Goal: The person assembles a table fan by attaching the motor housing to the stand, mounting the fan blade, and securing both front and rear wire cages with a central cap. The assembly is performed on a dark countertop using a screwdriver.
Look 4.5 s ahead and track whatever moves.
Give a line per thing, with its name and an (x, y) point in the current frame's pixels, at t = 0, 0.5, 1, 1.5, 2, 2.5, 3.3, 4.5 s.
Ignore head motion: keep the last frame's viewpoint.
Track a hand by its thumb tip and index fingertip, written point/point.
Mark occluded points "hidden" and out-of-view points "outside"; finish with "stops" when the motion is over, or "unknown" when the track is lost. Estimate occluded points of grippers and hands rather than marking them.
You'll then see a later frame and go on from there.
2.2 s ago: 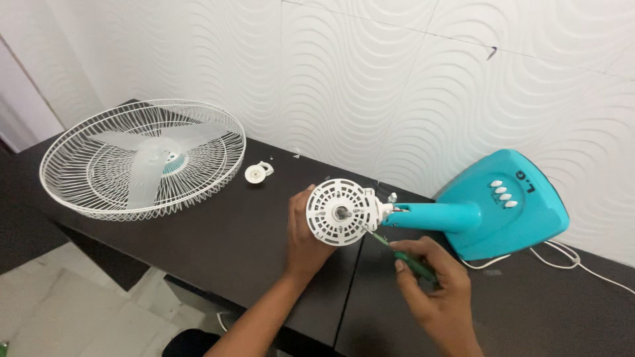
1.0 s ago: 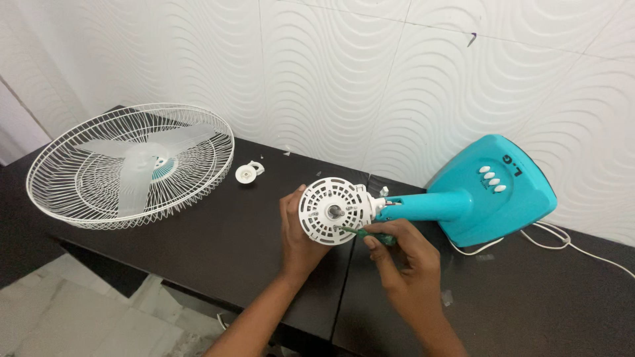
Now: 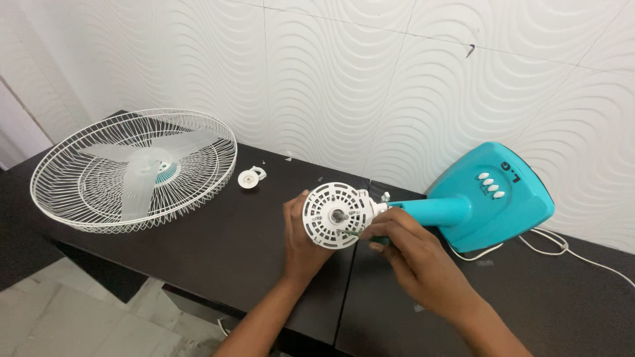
green screwdriver: (369, 237) (369, 236) (358, 236) (353, 231) (348, 227) (353, 236) (376, 220) (370, 215)
teal fan stand with white motor: (443, 211) (443, 210) (441, 211) (439, 213) (444, 207) (440, 212) (441, 210) (454, 203)
right hand: (375, 248)/(364, 236) (373, 247)/(364, 235) (367, 249)/(361, 234) (373, 249)/(356, 231) (371, 240)/(370, 236) (356, 242)/(365, 246) (383, 229)/(385, 217) (372, 221)/(384, 201)

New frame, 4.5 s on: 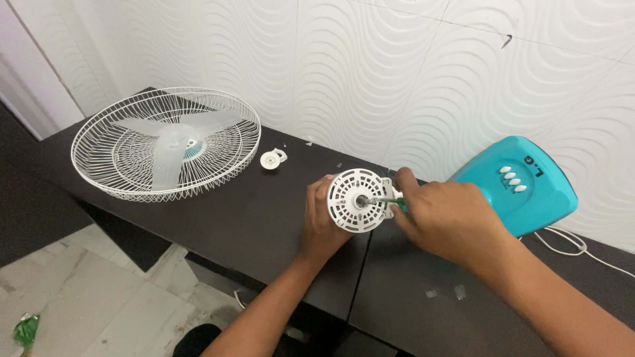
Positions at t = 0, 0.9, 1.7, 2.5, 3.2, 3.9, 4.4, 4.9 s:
green screwdriver: (393, 200) (387, 199) (390, 198) (392, 199) (360, 199) (353, 200) stops
teal fan stand with white motor: (478, 194) (490, 190) (492, 187) (485, 197) (469, 202) stops
right hand: (395, 206)/(408, 187) (390, 204)/(414, 201) (420, 205)/(408, 191) (400, 187)/(421, 204) (371, 203)/(371, 194) (377, 208)/(363, 195) (375, 213)/(357, 199) (373, 207)/(359, 195)

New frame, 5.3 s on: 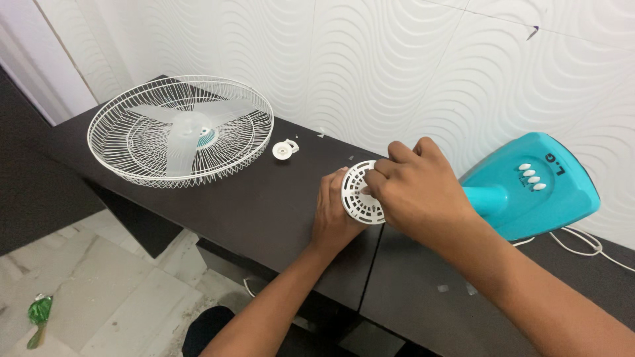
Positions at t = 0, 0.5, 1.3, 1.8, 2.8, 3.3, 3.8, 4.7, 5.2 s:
green screwdriver: (363, 190) (364, 189) (444, 167) (412, 208) (420, 209) (422, 209) (416, 201) stops
teal fan stand with white motor: (480, 199) (481, 201) (517, 198) (484, 203) (486, 201) stops
round white cap: (282, 151) (282, 151) (282, 151) (282, 151) (282, 151) (282, 151) (286, 153) (306, 168) (306, 168)
left hand: (382, 210)/(346, 170) (383, 212)/(347, 171) (384, 214)/(346, 172) (380, 207)/(343, 166) (373, 218)/(346, 163) (376, 234)/(362, 166) (297, 172)/(294, 143) (281, 156)/(294, 144) (287, 157)/(289, 136)
right hand: (387, 194)/(385, 186) (367, 189)/(388, 189) (448, 169)/(446, 156) (405, 223)/(419, 203) (412, 219)/(427, 189) (415, 215)/(428, 190) (411, 217)/(405, 203) stops

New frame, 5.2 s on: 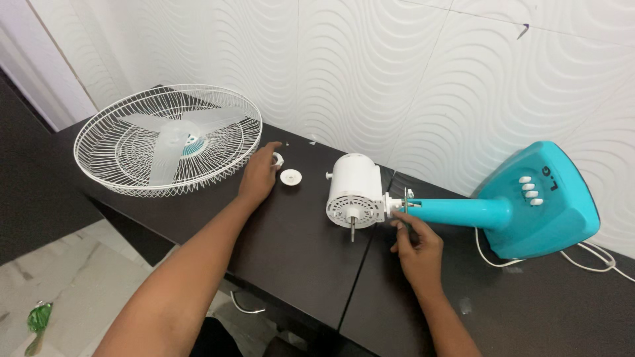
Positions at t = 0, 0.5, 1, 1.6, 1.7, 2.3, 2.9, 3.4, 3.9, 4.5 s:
green screwdriver: (407, 210) (408, 211) (409, 210) (413, 211) (412, 213) (290, 197) (271, 165) (286, 180) (295, 183) (348, 193)
rear wire cage with white open hub: (172, 138) (172, 138) (176, 139) (201, 149) (195, 150) (200, 153) (208, 156) (226, 148) (235, 133) (274, 142)
front wire cage with teal center: (193, 146) (192, 146) (191, 148) (211, 157) (204, 158) (207, 164) (207, 166) (201, 163) stops
translucent fan blade: (177, 133) (177, 133) (177, 134) (200, 140) (193, 141) (195, 147) (200, 147) (228, 137) (223, 110) (152, 126)
left hand: (278, 167)/(279, 145) (246, 160)/(238, 150) (226, 171)/(226, 162) (253, 189)/(242, 177) (242, 190)/(233, 176) (251, 185)/(242, 181) (245, 187)/(248, 174) (231, 167)/(202, 143) (212, 149)/(175, 103) (162, 160)/(140, 153)
right hand: (399, 226)/(394, 212) (401, 225)/(396, 211) (401, 226)/(398, 213) (407, 230)/(397, 216) (407, 231)/(397, 217) (294, 226)/(282, 205) (277, 182)/(270, 169) (293, 198)/(289, 193) (307, 197)/(304, 191) (365, 208)/(355, 200)

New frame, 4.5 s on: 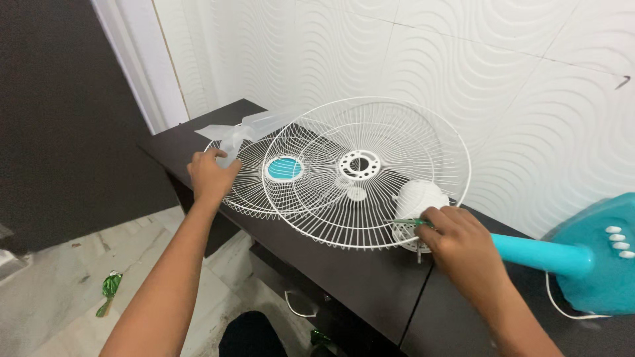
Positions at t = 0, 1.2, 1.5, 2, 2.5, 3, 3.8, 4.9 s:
green screwdriver: (416, 222) outside outside outside outside (527, 296) (520, 288) (476, 285)
teal fan stand with white motor: (553, 257) (555, 270) (551, 269) (555, 269) (561, 264) (555, 264) (546, 257) (542, 256)
rear wire cage with white open hub: (360, 165) (473, 236) (462, 242) (467, 239) (482, 216) (465, 182) (436, 199) (435, 199)
translucent fan blade: (239, 134) (260, 156) stops
left hand: (239, 164)/(222, 156) (429, 251)/(444, 212) (402, 245)/(415, 215) (421, 273)/(435, 239) (440, 238)/(431, 174) (428, 250)/(408, 195) stops
right hand: (432, 239)/(422, 230) outside outside outside outside (539, 322)/(528, 302) (546, 322)/(522, 295) (490, 328)/(470, 283)

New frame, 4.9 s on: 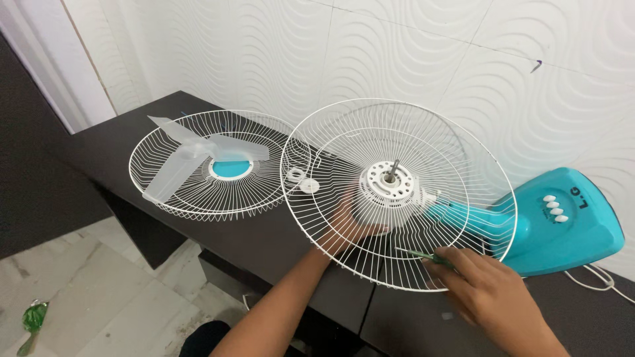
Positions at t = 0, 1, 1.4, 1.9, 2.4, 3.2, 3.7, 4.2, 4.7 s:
green screwdriver: (433, 258) (452, 259) (440, 260) (436, 262) (442, 257) (402, 157) stops
teal fan stand with white motor: (487, 223) (491, 223) (486, 222) (494, 219) (490, 224) (518, 217) (520, 224) (518, 223) (534, 224)
white plastic ring nut: (296, 175) (296, 175) (296, 175) (296, 175) (296, 175) (296, 175) (296, 175) (288, 183) (280, 191)
left hand: (388, 229)/(369, 178) (387, 227)/(369, 182) (386, 225)/(369, 182) (388, 223)/(370, 181) (387, 221)/(370, 181) (357, 236)/(344, 194) (293, 197)/(295, 174) (304, 194)/(305, 177) (284, 198)/(275, 178)
right hand: (448, 296)/(428, 257) (469, 290)/(446, 260) (460, 294)/(435, 261) (460, 293)/(441, 270) (447, 299)/(438, 268) (387, 200)/(401, 168) (388, 199)/(404, 174) (387, 199)/(404, 173) (392, 192)/(406, 168)

